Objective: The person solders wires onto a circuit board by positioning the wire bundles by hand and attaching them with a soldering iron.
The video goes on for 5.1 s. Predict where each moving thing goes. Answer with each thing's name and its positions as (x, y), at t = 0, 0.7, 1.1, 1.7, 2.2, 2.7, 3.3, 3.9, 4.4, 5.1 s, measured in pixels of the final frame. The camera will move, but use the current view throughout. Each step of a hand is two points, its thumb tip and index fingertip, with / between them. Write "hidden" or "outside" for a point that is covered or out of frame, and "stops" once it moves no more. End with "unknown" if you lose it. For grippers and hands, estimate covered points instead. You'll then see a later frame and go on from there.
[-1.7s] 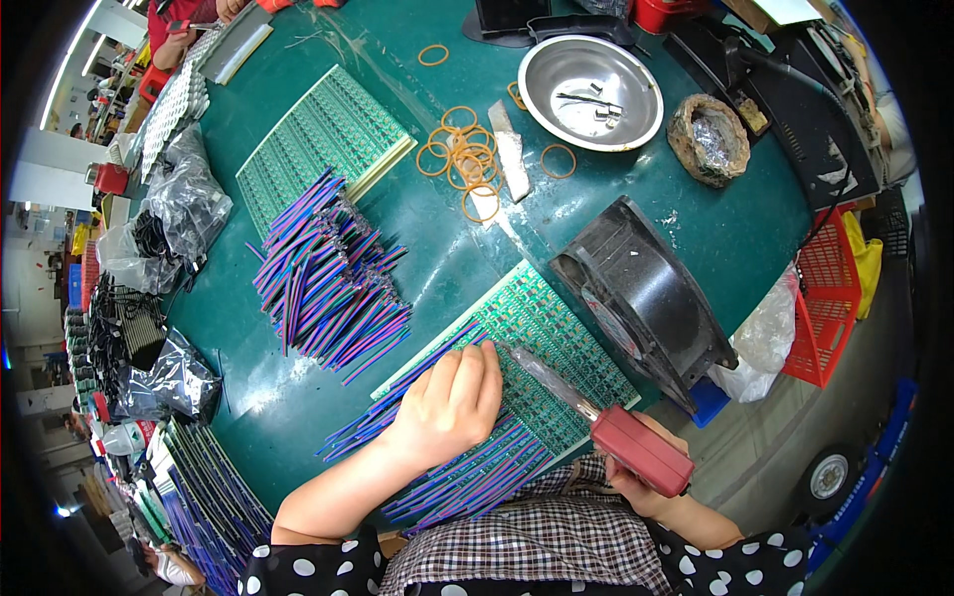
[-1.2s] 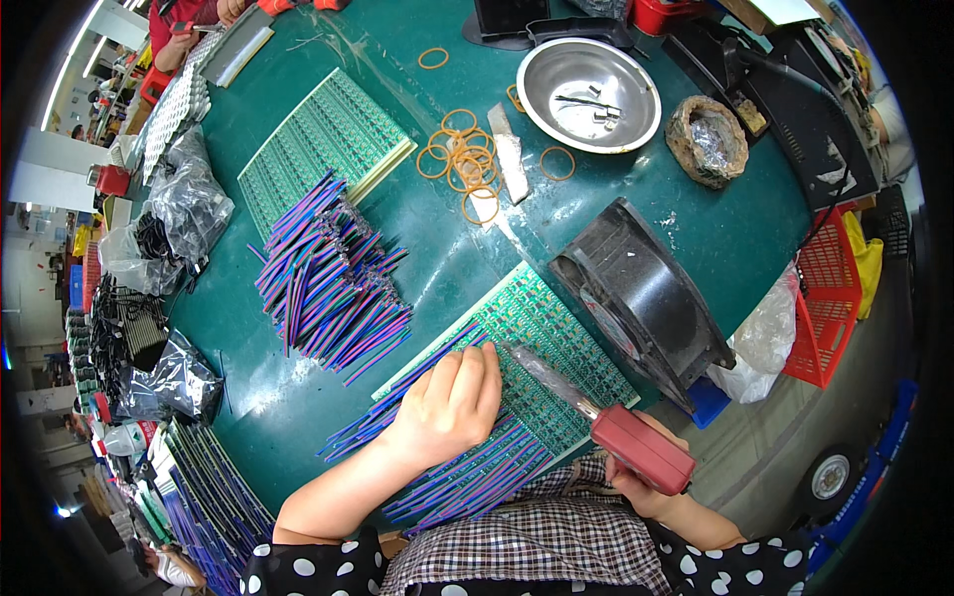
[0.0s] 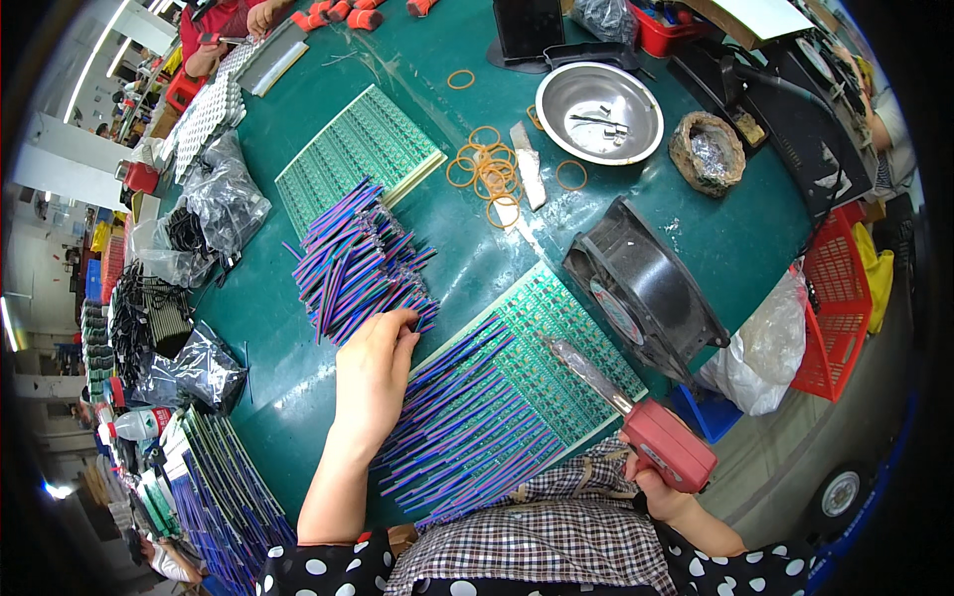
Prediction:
red soldering gun: (651, 432) (654, 434) (654, 432) (650, 434) (649, 437) (648, 440) (642, 439) (643, 440) (640, 439) (635, 444)
blue and purple wire bundle: (416, 322) (410, 338) (415, 338) (411, 336) (409, 325) (518, 347) stops
left hand: (406, 336)/(406, 313) (397, 354)/(394, 348) (408, 347)/(402, 342) (406, 344)/(406, 329) (411, 329)/(411, 317) (505, 372)/(513, 349) (499, 377)/(510, 347) (501, 377)/(509, 347) (499, 388)/(513, 347) (503, 375)/(510, 350)
right hand: (620, 480)/(646, 414) (618, 481)/(644, 421) (623, 480)/(646, 419) (618, 476)/(640, 424) (616, 477)/(629, 443) (618, 484)/(640, 420) (611, 480)/(632, 416) (601, 489)/(637, 422) (610, 483)/(634, 415) (600, 488)/(632, 424)

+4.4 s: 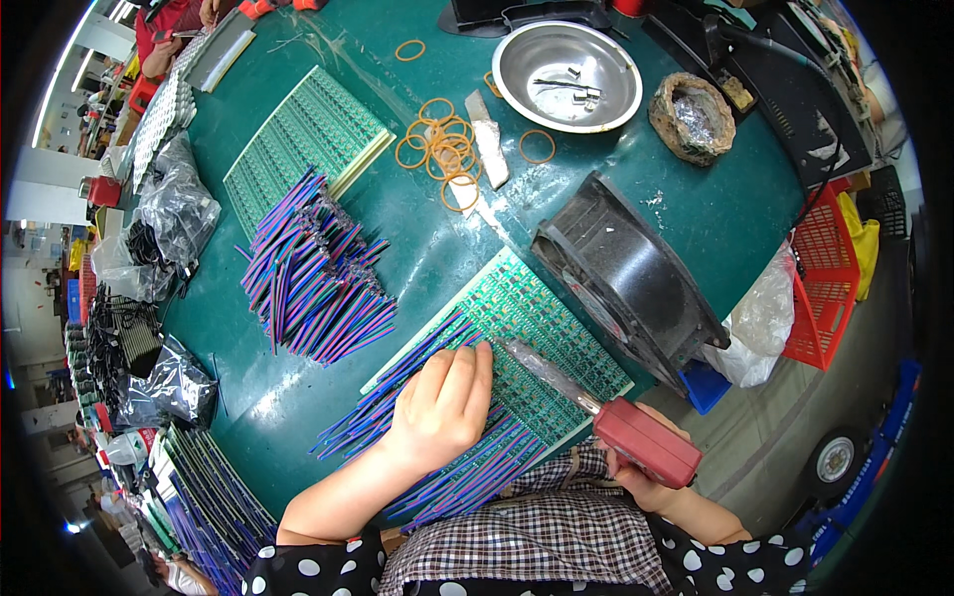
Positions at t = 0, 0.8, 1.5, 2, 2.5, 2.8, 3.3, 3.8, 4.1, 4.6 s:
blue and purple wire bundle: hidden hidden hidden (378, 322) (491, 351) stops
left hand: (471, 387)/(482, 342) (474, 373)/(479, 346) (480, 364)/(478, 346) (375, 349)/(375, 341) (474, 368)/(484, 349) (480, 382)/(485, 354) (476, 386)/(486, 349) stops
right hand: (598, 479)/(620, 404) (588, 482)/(618, 415) (598, 479)/(622, 411) (600, 475)/(632, 411) (616, 481)/(628, 425) (611, 487)/(634, 417) (591, 486)/(623, 419) stops

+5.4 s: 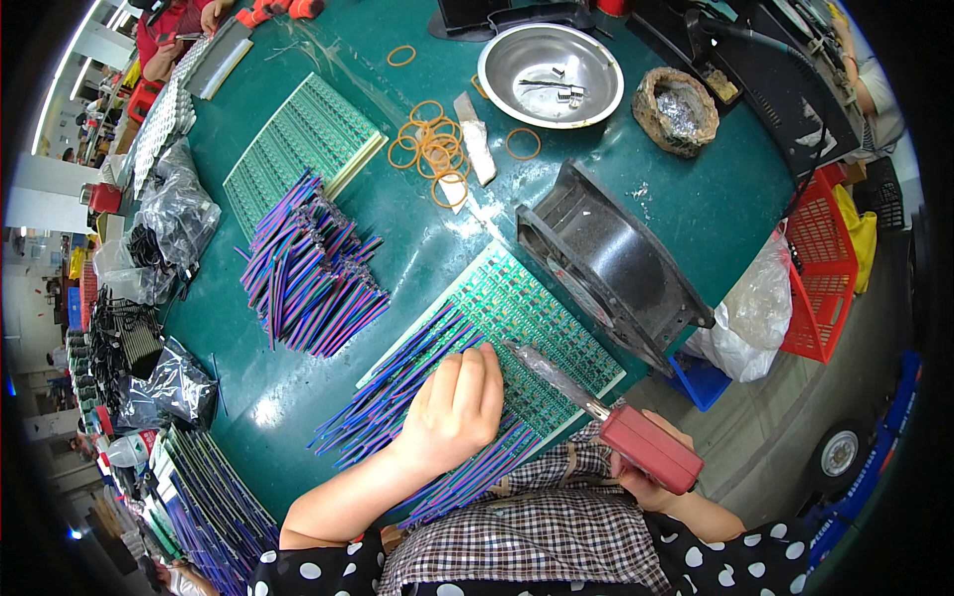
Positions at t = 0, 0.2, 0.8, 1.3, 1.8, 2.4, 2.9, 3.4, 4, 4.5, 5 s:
red soldering gun: (632, 437) (632, 432) (616, 425) (636, 422) (640, 417) (639, 419) (639, 419) (638, 419) (642, 425) (638, 432) (633, 435)
blue and purple wire bundle: hidden hidden hidden hidden hidden hidden (351, 308) (359, 314) (493, 352) stops
left hand: (473, 379)/(484, 345) (475, 379)/(484, 346) (470, 377)/(475, 341) (471, 377)/(479, 337) (373, 321)/(370, 305) (373, 313)/(368, 305) (346, 320)/(339, 310) (357, 319)/(364, 302) (485, 364)/(488, 352) (478, 384)/(490, 350) (478, 389)/(487, 350)
right hand: (590, 485)/(622, 422) (598, 485)/(624, 417) (589, 476)/(614, 402) (597, 482)/(615, 416) (611, 469)/(634, 399) (609, 470)/(630, 406) (611, 471)/(631, 403) (610, 467)/(627, 408) (609, 473)/(636, 407) (600, 481)/(633, 412) (600, 488)/(628, 416)

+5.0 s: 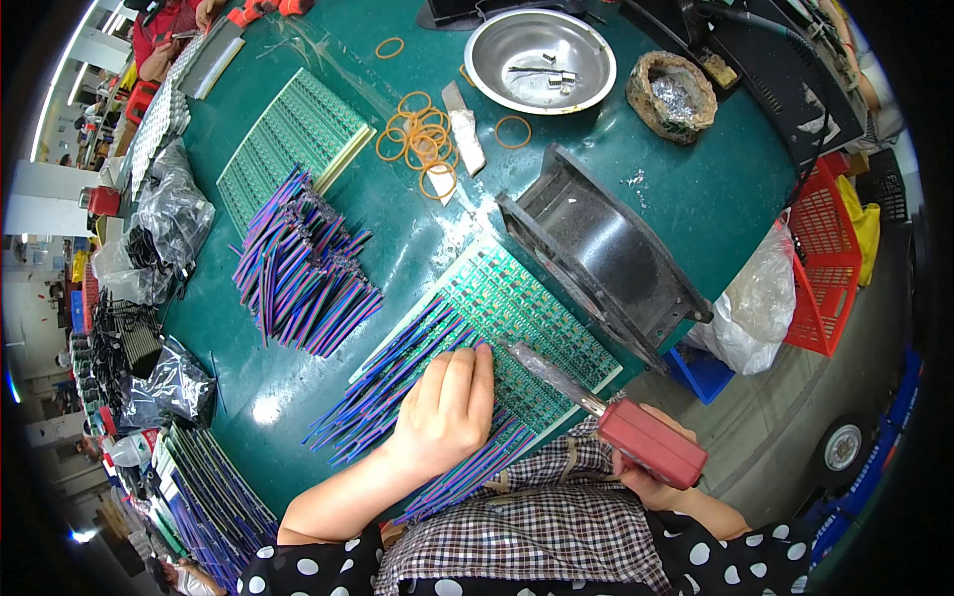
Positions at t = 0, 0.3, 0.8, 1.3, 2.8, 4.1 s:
red soldering gun: (632, 431) (627, 432) (634, 434) (619, 440) (630, 438) (651, 419)
left hand: (472, 384)/(480, 344) (477, 378)/(480, 348) (474, 379)/(483, 347) (474, 377)/(484, 346) (477, 378)/(483, 351) (279, 279)/(262, 268)
right hand: (598, 485)/(626, 411) (592, 483)/(619, 416) (596, 487)/(624, 421) (587, 486)/(617, 423) (592, 482)/(623, 422) (627, 474)/(632, 415)

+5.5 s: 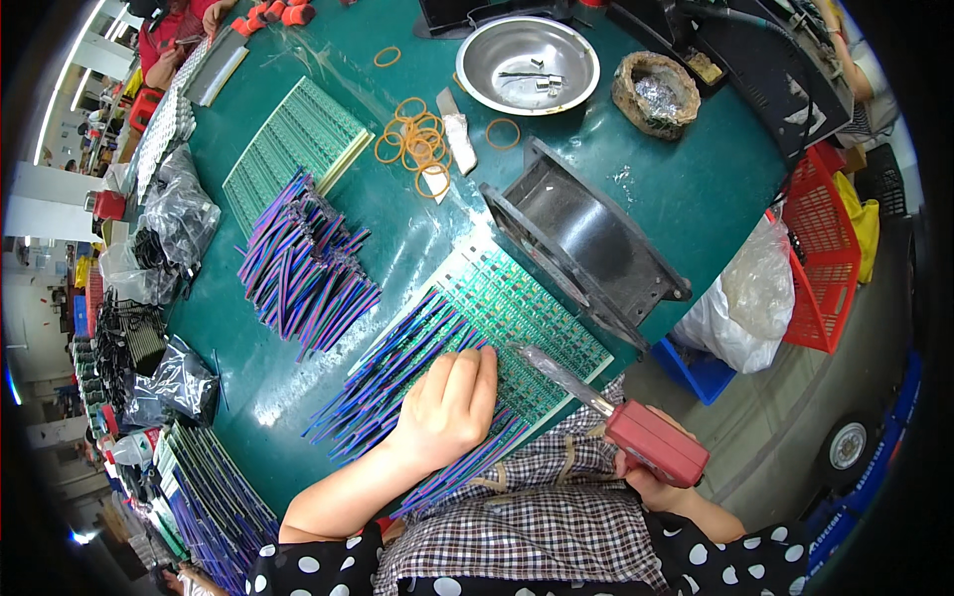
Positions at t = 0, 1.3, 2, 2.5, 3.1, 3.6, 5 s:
red soldering gun: (638, 431) (632, 441) (624, 433) (623, 434) (653, 415) (648, 416) (642, 434)
blue and purple wire bundle: hidden hidden hidden hidden hidden (284, 267) (494, 355)
right hand: (607, 473)/(625, 421) (595, 489)/(623, 425) (590, 479)/(620, 417) (594, 477)/(623, 417) (629, 472)/(646, 399) (629, 470)/(628, 416) (611, 474)/(625, 429)

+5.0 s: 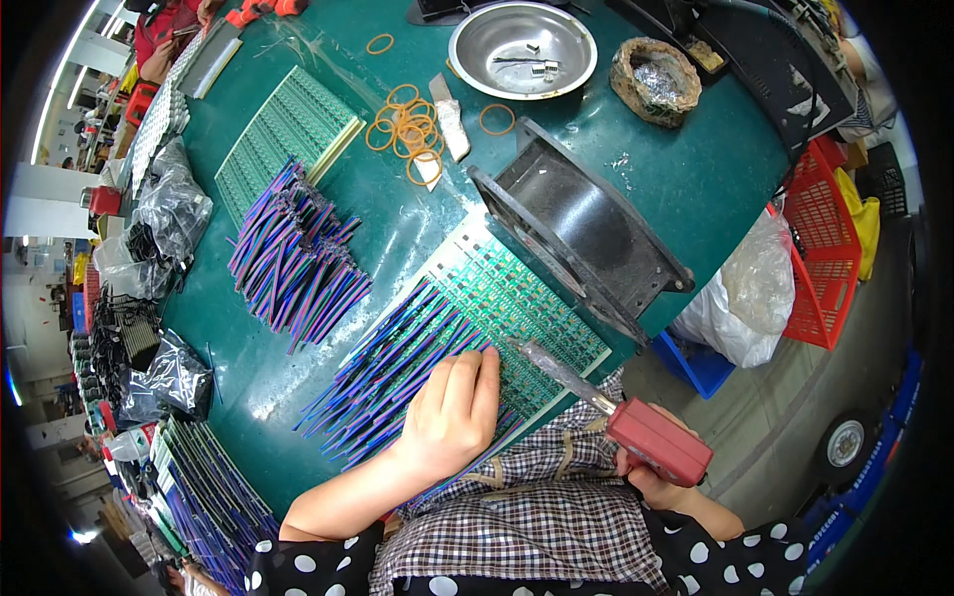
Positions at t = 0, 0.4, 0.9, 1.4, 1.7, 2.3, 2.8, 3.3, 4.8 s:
red soldering gun: (641, 429) (632, 434) (628, 438) (635, 442) (629, 445) (660, 421) (653, 422) (654, 433) (642, 448)
blue and purple wire bundle: hidden hidden hidden hidden hidden hidden (279, 247) (497, 357) (495, 358)
left hand: (481, 378)/(488, 350) (481, 378)/(489, 351) (482, 382)/(488, 350) (485, 378)/(486, 351) (485, 378)/(486, 350) (398, 332)/(395, 311) (273, 252)/(271, 250) (488, 388)/(500, 364) (488, 391)/(497, 360)
right hand: (609, 470)/(623, 424) (594, 482)/(623, 416) (593, 485)/(622, 420) (613, 473)/(621, 441) (595, 487)/(627, 424) (637, 468)/(643, 411) (628, 470)/(641, 415) (621, 469)/(634, 430) (623, 488)/(632, 443)

